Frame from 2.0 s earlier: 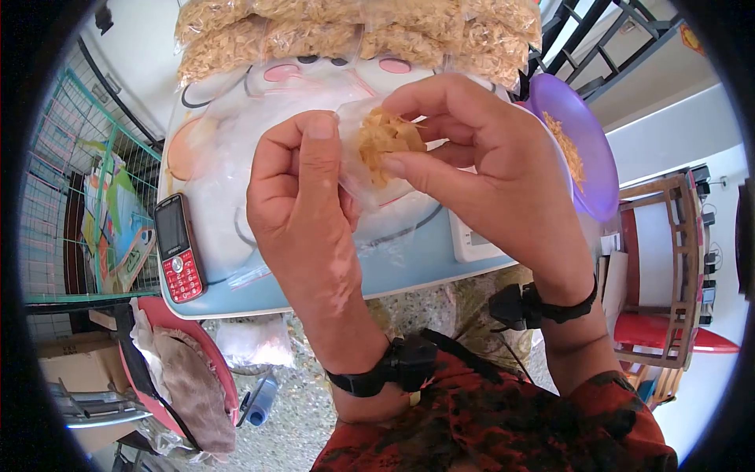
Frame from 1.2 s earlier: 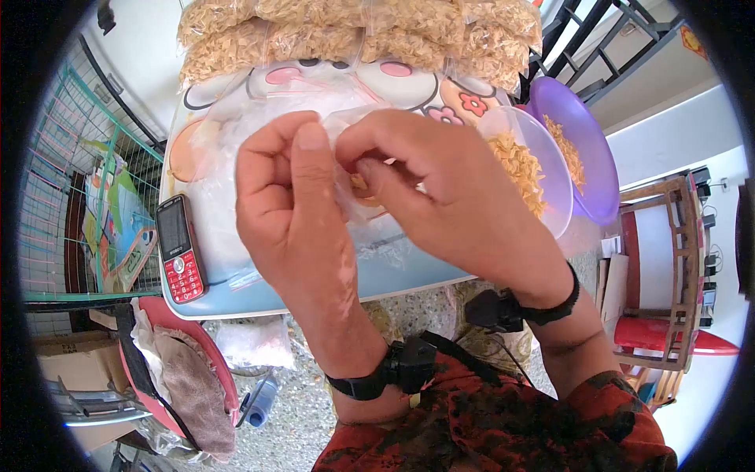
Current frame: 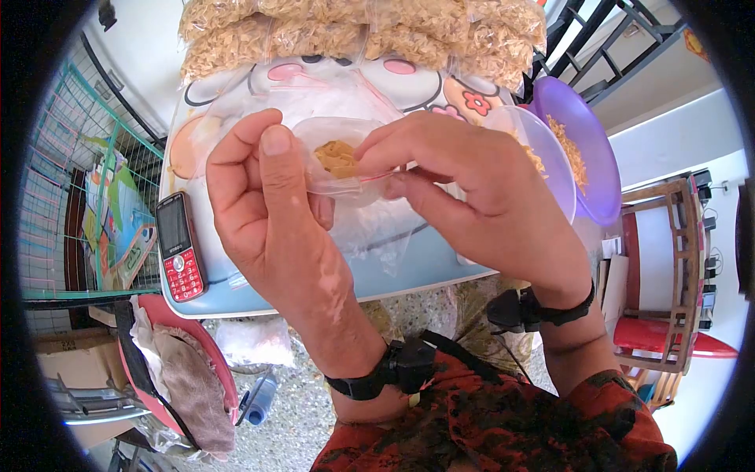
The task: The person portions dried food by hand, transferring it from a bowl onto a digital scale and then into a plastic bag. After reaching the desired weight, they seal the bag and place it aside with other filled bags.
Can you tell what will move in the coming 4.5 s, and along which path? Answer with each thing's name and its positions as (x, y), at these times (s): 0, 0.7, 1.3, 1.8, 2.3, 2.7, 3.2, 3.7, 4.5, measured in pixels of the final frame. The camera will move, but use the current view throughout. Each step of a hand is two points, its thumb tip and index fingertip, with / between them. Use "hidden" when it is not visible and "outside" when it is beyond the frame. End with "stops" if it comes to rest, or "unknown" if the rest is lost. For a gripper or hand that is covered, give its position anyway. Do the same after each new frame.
clear zip bag with red seal: (344, 165) (347, 175) (363, 171) (355, 141) (378, 139) (407, 155) (406, 168) (415, 165) (411, 165)
handful of dried yellow strips: (337, 158) (344, 171) (361, 169) (358, 147) (367, 129) (389, 151) (381, 163) (396, 159) (393, 160)
left hand: (271, 129)/(268, 116) (277, 127)/(273, 117) (291, 129)/(288, 114) (264, 127)/(247, 129) (310, 121)/(301, 120) (328, 116)/(331, 113) (330, 115)/(330, 110) (361, 113)/(355, 110) (355, 114)/(350, 107)
right hand: (412, 181)/(380, 162) (422, 194)/(395, 186) (385, 147)/(368, 115) (385, 77)/(401, 82) (448, 87)/(443, 73) (523, 117)/(514, 106) (549, 182)/(549, 155) (517, 172)/(519, 140) (502, 164)/(509, 141)

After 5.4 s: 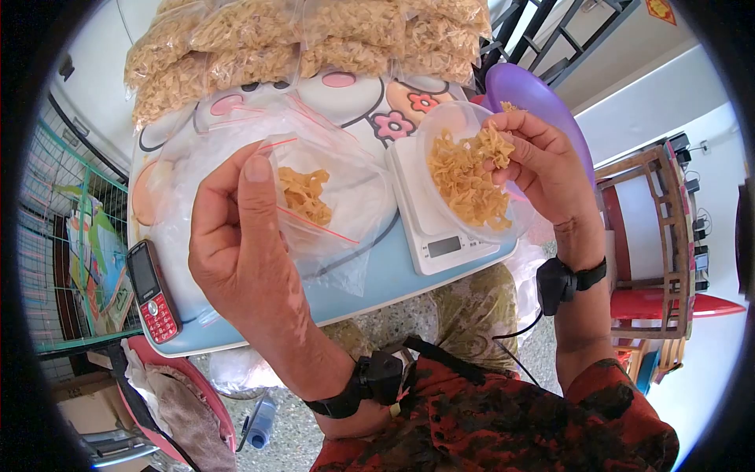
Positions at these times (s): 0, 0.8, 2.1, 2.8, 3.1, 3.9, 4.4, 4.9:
clear zip bag with red seal: (323, 196) (341, 193) (296, 207) (301, 213) (346, 205) (374, 182) (382, 176) (408, 184)
handful of dried yellow strips: (303, 195) (326, 194) hidden hidden hidden hidden hidden hidden
handful of dried yellow strips: (492, 145) (439, 123) (289, 198) hidden hidden hidden hidden hidden
left hand: (251, 160)/(257, 150) (272, 151)/(278, 147) (242, 168)/(254, 165) (235, 170)/(245, 161) (284, 162)/(291, 169) (308, 102)/(299, 110) (344, 126)/(335, 134) (370, 141)/(360, 136)
right hand: (510, 135)/(491, 123) (464, 115)/(440, 85) (357, 213)/(324, 197) (378, 257)/(340, 260) (541, 190)/(526, 172) (546, 201)/(543, 175) (490, 196)/(485, 150) (502, 164)/(504, 155)

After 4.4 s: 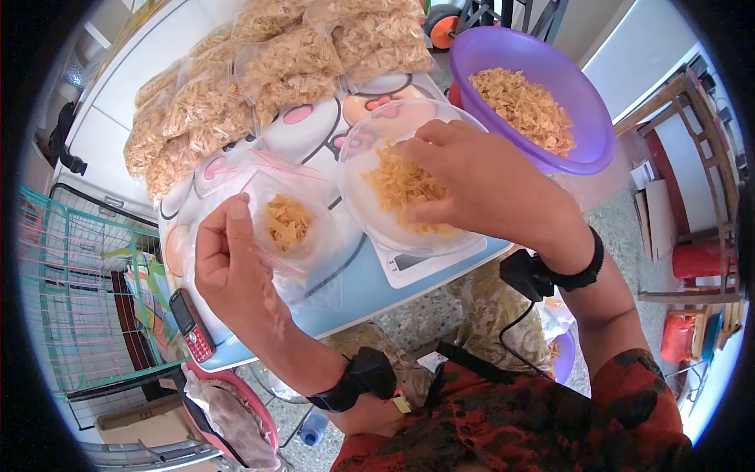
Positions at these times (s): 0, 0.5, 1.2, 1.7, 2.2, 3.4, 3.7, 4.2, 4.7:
clear zip bag with red seal: (290, 224) (310, 226) (306, 231) (302, 233) (296, 231) (286, 234) (277, 243) (284, 251) (273, 271)
handful of dried yellow strips: hidden hidden hidden hidden hidden (444, 119) (441, 117) (262, 195) (272, 247)
left hand: (236, 203)/(243, 204) (252, 210)/(257, 201) (251, 214)/(254, 207) (248, 218)/(250, 210) (241, 217)/(246, 206) (225, 221)/(234, 213) (212, 229)/(225, 223) (226, 219)/(242, 220) (225, 225)/(240, 222)
right hand: (429, 202)/(413, 153) (436, 163)/(437, 152) (415, 204)/(405, 172) (444, 159)/(441, 143) (436, 181)/(428, 137) (464, 113)/(449, 116) (464, 111)/(445, 109) (273, 211)/(262, 181) (288, 256)/(286, 241)

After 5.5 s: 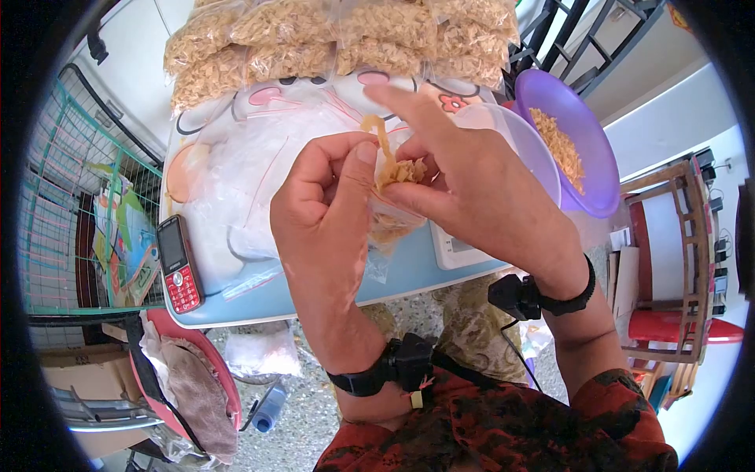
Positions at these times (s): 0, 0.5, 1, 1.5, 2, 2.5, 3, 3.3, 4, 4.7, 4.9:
clear zip bag with red seal: (389, 205) (386, 206) (382, 215) (371, 209) (364, 196) (370, 196) (373, 182) (372, 173) (402, 169) stops
handful of dried yellow strips: (399, 170) (393, 169) (377, 189) (361, 177) hidden hidden hidden hidden hidden hidden hidden
left hand: (364, 144)/(369, 146) (347, 141)/(358, 147) (351, 140)/(359, 146) (337, 140)/(344, 144) (317, 136)/(325, 141) (322, 138)/(328, 137) (330, 144)/(288, 121) (329, 142)/(298, 118) (351, 129)/(344, 126) (341, 128)/(333, 123) (342, 129)/(333, 125)
right hand: (401, 191)/(389, 116) (398, 187)/(391, 133) (393, 204)/(385, 186) (392, 190)/(387, 175) (405, 216)/(385, 177) (407, 232)/(389, 196) (414, 173)/(407, 149) (447, 154)/(430, 125) (537, 220)/(538, 197) (525, 199)/(523, 158) (512, 197)/(505, 153)

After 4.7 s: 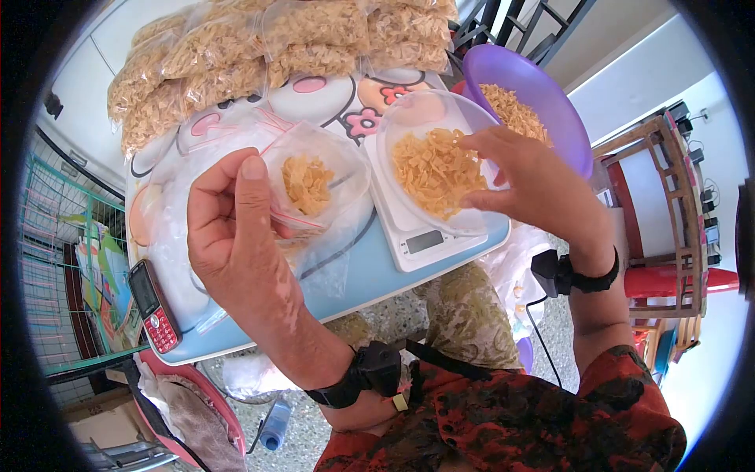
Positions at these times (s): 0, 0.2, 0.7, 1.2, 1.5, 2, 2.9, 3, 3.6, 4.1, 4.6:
clear zip bag with red seal: (315, 189) (313, 187) (315, 186) (315, 186) (315, 185) (314, 185) (313, 187) (312, 187) (315, 184) (315, 185) (295, 195)
handful of dried yellow strips: hidden hidden hidden hidden hidden hidden (441, 157) (442, 157) (470, 124) (479, 116) (324, 156)
right hand: (477, 187)/(468, 143) (463, 187)/(448, 141) (459, 158)/(451, 114) (451, 170)/(439, 126) (455, 167)/(451, 148) (465, 185)/(448, 139) (463, 177)/(428, 148) (461, 174)/(432, 152) (475, 130)/(462, 111) (492, 119)/(476, 99) (346, 172)/(322, 143)

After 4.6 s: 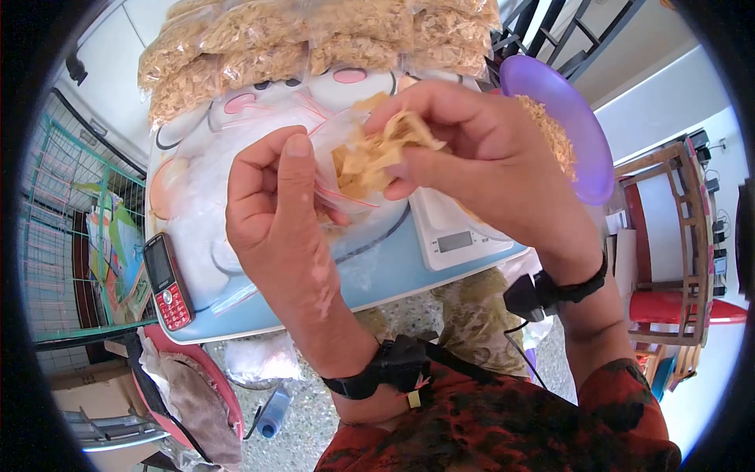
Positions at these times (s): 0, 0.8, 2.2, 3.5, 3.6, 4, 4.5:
clear zip bag with red seal: (349, 179) (329, 202) (319, 189) (369, 159) (373, 158) stops
handful of dried yellow strips: (385, 144) (334, 166) hidden hidden hidden hidden hidden
left hand: (295, 137)/(297, 136) (281, 149)/(283, 146) (259, 154)/(258, 148) (306, 118)/(299, 113) (313, 118)/(305, 111) stops
right hand: (405, 163)/(383, 131) (345, 165)/(349, 158) (385, 191)/(362, 181) (474, 176)/(459, 142) (472, 172)/(463, 146) (509, 160)/(509, 148) (487, 193)/(485, 157)

